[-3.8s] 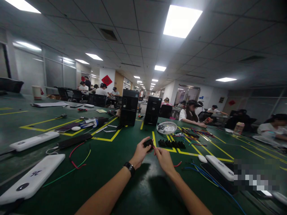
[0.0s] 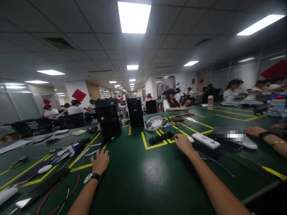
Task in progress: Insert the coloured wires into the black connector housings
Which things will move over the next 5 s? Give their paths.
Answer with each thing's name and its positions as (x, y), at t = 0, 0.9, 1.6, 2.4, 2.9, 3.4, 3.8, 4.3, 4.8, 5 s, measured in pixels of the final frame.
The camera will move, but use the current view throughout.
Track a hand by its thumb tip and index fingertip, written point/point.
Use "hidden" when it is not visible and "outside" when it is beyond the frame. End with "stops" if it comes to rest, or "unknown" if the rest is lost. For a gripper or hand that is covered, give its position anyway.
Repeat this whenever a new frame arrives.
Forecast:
black connector housing: (153, 141) (152, 145) (148, 157) (140, 153) (142, 155) (144, 154) (142, 152) (143, 154) stops
blue wire: hidden (192, 156) (170, 159) (167, 159) stops
left hand: (109, 154)/(110, 152) (154, 147)/(154, 139) (151, 163)/(146, 151) (143, 157)/(139, 148) (140, 153)/(139, 148) (143, 155)/(141, 148) (144, 156)/(139, 148) (140, 153)/(142, 146) (144, 153)/(144, 149) (137, 150)/(141, 149)
right hand: (176, 137)/(174, 138) (180, 146)/(178, 146) (154, 150)/(151, 151) (148, 152)/(149, 152) (152, 147)/(152, 146) (149, 153)/(149, 153) (148, 154)/(147, 154) (149, 154)/(144, 149) (149, 156)/(143, 151) (147, 156)/(141, 150)

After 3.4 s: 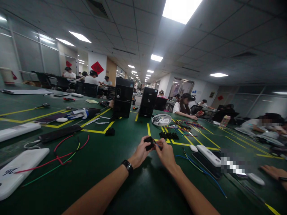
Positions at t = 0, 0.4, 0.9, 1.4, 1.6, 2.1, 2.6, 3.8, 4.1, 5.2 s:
black connector housing: (149, 143) (148, 141) (150, 143) (150, 144) (148, 144) (143, 144) (143, 142) (140, 144) (143, 142) (143, 142)
blue wire: (174, 156) (174, 156) (174, 155) (174, 155) (173, 155) (152, 144) (147, 146) (146, 146) (147, 145) (149, 143)
left hand: (150, 143)/(149, 136) (151, 144)/(147, 136) (150, 141)/(152, 136) (152, 142)/(152, 139) (146, 137)/(149, 138) (144, 136)/(143, 135) (142, 133)/(142, 134) (141, 136)/(141, 131) stops
right hand: (155, 144)/(156, 144) (155, 145)/(154, 144) (157, 144)/(153, 139) (155, 146)/(151, 140) (154, 145)/(150, 139) (154, 144)/(152, 150) (148, 149)/(146, 152) (148, 149)/(146, 156) (149, 147)/(147, 156) (151, 146)/(149, 154)

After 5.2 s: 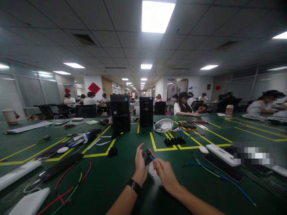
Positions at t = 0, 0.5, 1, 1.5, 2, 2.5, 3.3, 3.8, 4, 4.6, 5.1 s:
black connector housing: (147, 157) (142, 155) (146, 156) (144, 157) (146, 159) (144, 156) (145, 156) (147, 156) (139, 154) (147, 163) (129, 150)
blue wire: (152, 158) (150, 160) (154, 160) (152, 161) (149, 163) (148, 162) (150, 160) (150, 162) (160, 150) (151, 156) (130, 145)
left hand: (143, 148)/(143, 144) (139, 147)/(142, 146) (141, 148)/(143, 146) (141, 149)/(143, 147) (141, 150)/(143, 148) (140, 149)/(142, 148) (142, 148)/(142, 146) (143, 149)/(143, 148) (137, 147)/(137, 146) (143, 151)/(144, 152) (165, 169)/(168, 160)
right hand: (154, 161)/(154, 171) (153, 162)/(153, 172) (154, 161)/(155, 171) (151, 164)/(153, 174) (148, 167)/(149, 178) (149, 164)/(149, 176) (150, 164)/(152, 173) (147, 168)/(148, 178) (160, 156)/(161, 164) (148, 170)/(146, 155) (130, 152)/(133, 150)

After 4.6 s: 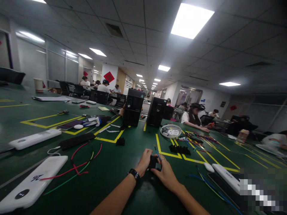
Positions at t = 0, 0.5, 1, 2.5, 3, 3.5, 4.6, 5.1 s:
black connector housing: (153, 162) (136, 144) (130, 141) (128, 142) stops
black connector housing: (173, 148) (173, 148) (173, 148) (173, 148) (173, 148) (172, 149) (152, 160) (153, 160)
blue wire: (158, 156) (138, 140) (133, 137) (134, 132) (95, 159) stops
blue wire: (215, 190) (215, 190) (215, 190) (215, 190) (215, 190) (215, 190) (214, 190) (228, 185)
left hand: (151, 149)/(152, 151) (173, 174)/(179, 166) (172, 172)/(176, 163) unknown
right hand: (154, 169)/(155, 155) (137, 147)/(140, 146) (131, 144)/(134, 143) (134, 132)/(133, 138) (124, 139)/(121, 140) (172, 150)/(168, 145) (232, 202)/(224, 196) (229, 180)/(219, 172)

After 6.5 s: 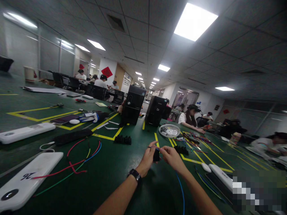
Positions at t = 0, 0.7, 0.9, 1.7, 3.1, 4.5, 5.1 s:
blue wire: (178, 176) (180, 173) (179, 172) (185, 181) (190, 160) (189, 167) (189, 169)
left hand: (156, 145)/(157, 143) (151, 143)/(150, 141) (151, 142)/(152, 141) (158, 143)/(159, 145) (161, 147)/(162, 151) (157, 146)/(158, 144) (158, 150)/(153, 139)
right hand: (160, 148)/(161, 154) (168, 147)/(166, 151) (167, 148)/(165, 152) (169, 152)/(166, 150) (164, 159)/(160, 157) (163, 158)/(162, 161) (160, 160)/(158, 162)

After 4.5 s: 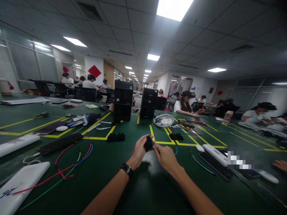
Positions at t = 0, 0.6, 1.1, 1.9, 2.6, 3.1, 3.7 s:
black connector housing: (148, 144) (144, 142) (143, 141) (144, 141) (143, 147) (142, 146) (141, 147)
blue wire: (176, 152) (174, 154) (174, 155) (173, 158) (173, 155) (170, 157) (157, 142)
left hand: (147, 138)/(149, 135) (148, 141)/(143, 131) (148, 141)/(143, 131) (150, 141)/(141, 130) (143, 139)/(143, 135) (142, 140)/(141, 134) (138, 138)/(139, 136)
right hand: (155, 147)/(154, 150) (151, 150)/(151, 152) (151, 150)/(150, 152) (151, 150)/(147, 150) (152, 147)/(151, 154) (146, 153)/(145, 158) (155, 144)/(154, 150)

